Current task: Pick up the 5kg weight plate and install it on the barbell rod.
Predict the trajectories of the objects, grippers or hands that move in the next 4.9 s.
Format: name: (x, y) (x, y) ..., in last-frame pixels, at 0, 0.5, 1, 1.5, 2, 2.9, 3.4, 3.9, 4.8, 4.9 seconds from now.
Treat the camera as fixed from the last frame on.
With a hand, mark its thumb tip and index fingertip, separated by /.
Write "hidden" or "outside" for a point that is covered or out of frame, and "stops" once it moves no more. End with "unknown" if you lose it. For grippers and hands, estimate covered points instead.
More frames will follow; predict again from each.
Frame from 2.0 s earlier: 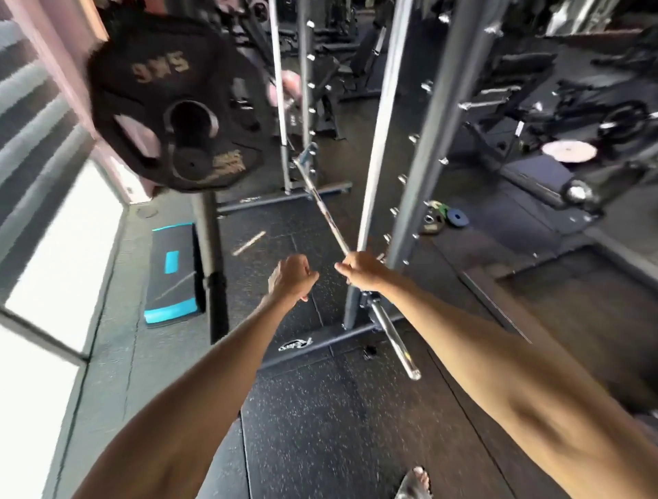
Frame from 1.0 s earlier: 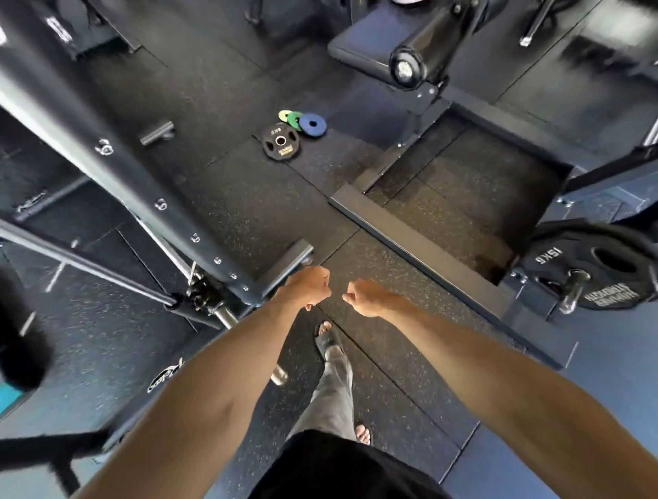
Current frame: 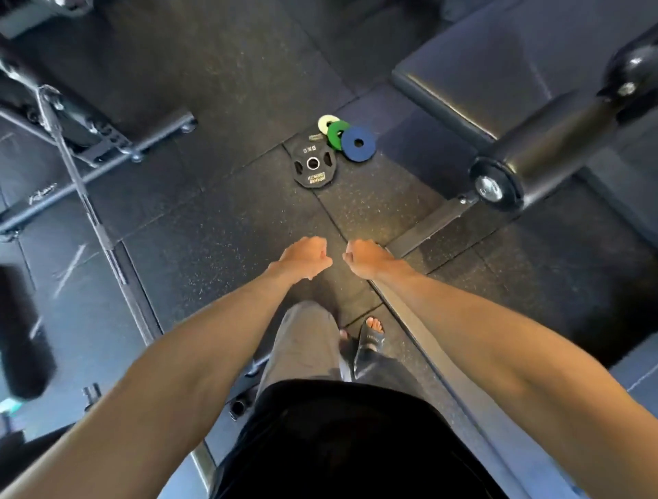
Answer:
black 5kg weight plate: (314, 164) (314, 164) (314, 164) (314, 164) (314, 166) (247, 57) outside (144, 196) hidden hidden
left hand: (324, 254)/(321, 257) (298, 152)/(297, 160) (291, 142)/(291, 147) (300, 164)/(292, 165) (295, 172)/(289, 170) (223, 77)/(210, 76) (78, 4)/(57, 21) (163, 243)/(166, 272) unknown
right hand: (345, 250)/(355, 260) (325, 152)/(330, 162) (309, 132)/(314, 142) (331, 157)/(337, 152) (331, 163)/(339, 157) (271, 39)/(282, 33) outside (113, 141)/(112, 135) unknown

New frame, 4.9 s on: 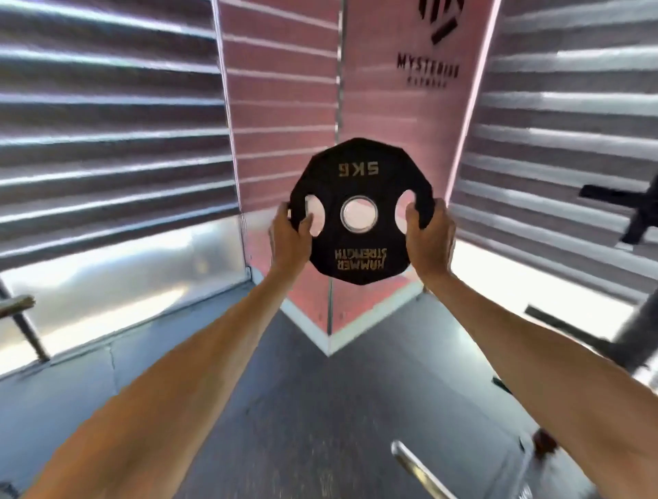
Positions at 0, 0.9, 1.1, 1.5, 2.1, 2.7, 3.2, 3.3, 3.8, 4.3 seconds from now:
black 5kg weight plate: (359, 212) (404, 73) (432, 77) (502, 105) (575, 146) (590, 184) (587, 196) (588, 196) (630, 200) (634, 198)
left hand: (307, 215)/(301, 211) (372, 69)/(374, 65) (403, 75)/(407, 71) (476, 98)/(480, 94) (564, 134)/(577, 130) (591, 167)/(604, 165) (590, 181)/(603, 178) (590, 182)/(605, 180) (619, 187)/(638, 190) (597, 212)/(613, 210)
right hand: (412, 204)/(418, 207) (438, 67)/(438, 73) (461, 72)/(458, 79) (524, 98)/(522, 102) (577, 138)/(578, 138) (586, 179)/(587, 182) (580, 185)/(587, 195) (579, 184)/(594, 193) (624, 191)/(644, 184) (601, 210)/(620, 219)

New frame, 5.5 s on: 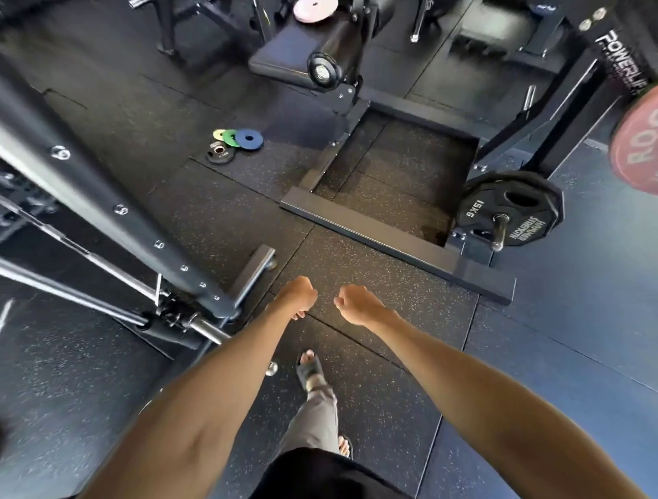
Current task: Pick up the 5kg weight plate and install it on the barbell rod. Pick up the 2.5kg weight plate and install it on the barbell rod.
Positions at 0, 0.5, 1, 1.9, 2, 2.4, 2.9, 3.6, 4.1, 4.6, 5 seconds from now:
black 2.5kg weight plate: (220, 152) (220, 152) (220, 152) (220, 152) (220, 152) (220, 152) (220, 152) (221, 152) (208, 141) (139, 44) outside
left hand: (307, 290)/(307, 300) (279, 198)/(280, 208) (250, 125)/(254, 134) (188, 76)/(190, 79) (184, 74)/(187, 77) (181, 81)/(186, 87) (203, 137)/(203, 142) (210, 158)/(205, 159) (193, 140)/(193, 142) (121, 45)/(116, 44) outside
right hand: (337, 294)/(348, 306) (306, 187)/(314, 199) (270, 121)/(277, 129) (208, 68)/(213, 75) (206, 68)/(211, 75) (199, 78)/(204, 84) (224, 132)/(228, 137) (229, 149)/(234, 153) (223, 145)/(224, 147) (152, 42)/(157, 46) outside

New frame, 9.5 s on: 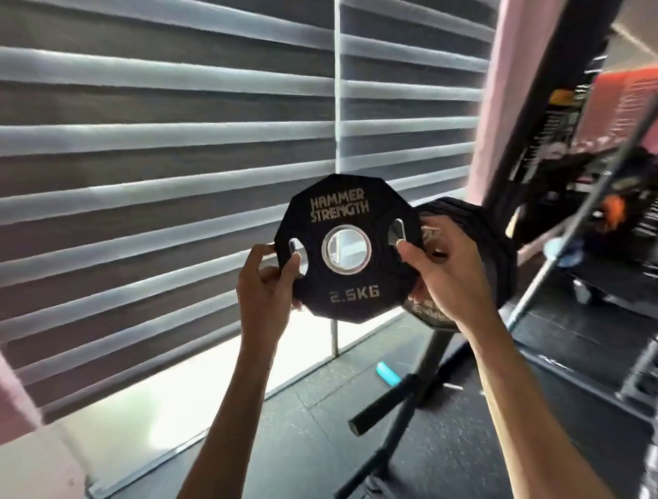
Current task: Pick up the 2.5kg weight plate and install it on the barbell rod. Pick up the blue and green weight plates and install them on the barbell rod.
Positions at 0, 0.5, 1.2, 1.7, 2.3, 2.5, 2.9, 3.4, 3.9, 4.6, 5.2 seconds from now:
black 2.5kg weight plate: (347, 249) (403, 257) (402, 285) (421, 277) (420, 270) (420, 270) hidden hidden hidden hidden hidden
left hand: (297, 259)/(286, 257) (354, 252)/(347, 253) (362, 270)/(355, 265) (382, 259)/(379, 254) (423, 403)/(418, 409) outside outside unknown
right hand: (400, 246)/(408, 231) (445, 259)/(458, 251) (434, 296)/(454, 290) (448, 287)/(475, 285) (442, 427)/(445, 445) outside outside unknown

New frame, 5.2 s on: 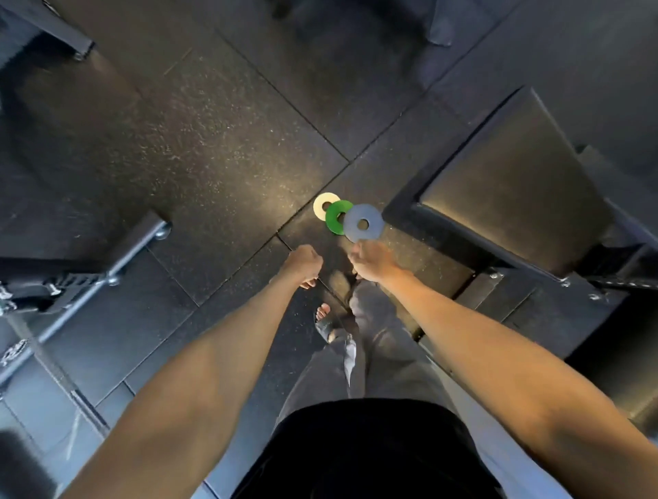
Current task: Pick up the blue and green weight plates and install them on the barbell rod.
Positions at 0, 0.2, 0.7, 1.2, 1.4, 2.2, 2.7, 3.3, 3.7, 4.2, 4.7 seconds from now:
blue Rogue 2kg weight plate: (363, 224) (363, 224) (363, 224) (363, 224) (363, 224) (360, 186) (433, 141) hidden hidden hidden hidden
small green weight plate: (338, 217) (338, 217) (338, 217) (338, 215) (339, 217) (332, 165) (418, 46) hidden hidden hidden hidden
left hand: (316, 257)/(318, 264) (318, 227)/(320, 232) (329, 218)/(324, 220) (340, 222)/(329, 229) (337, 223)/(324, 230) (327, 162)/(322, 160) outside/(417, 5) unknown
right hand: (356, 257)/(358, 266) (351, 230)/(352, 240) (346, 227)/(355, 224) (347, 241)/(360, 231) (350, 240)/(359, 231) (360, 192)/(367, 200) (446, 117)/(445, 149) unknown

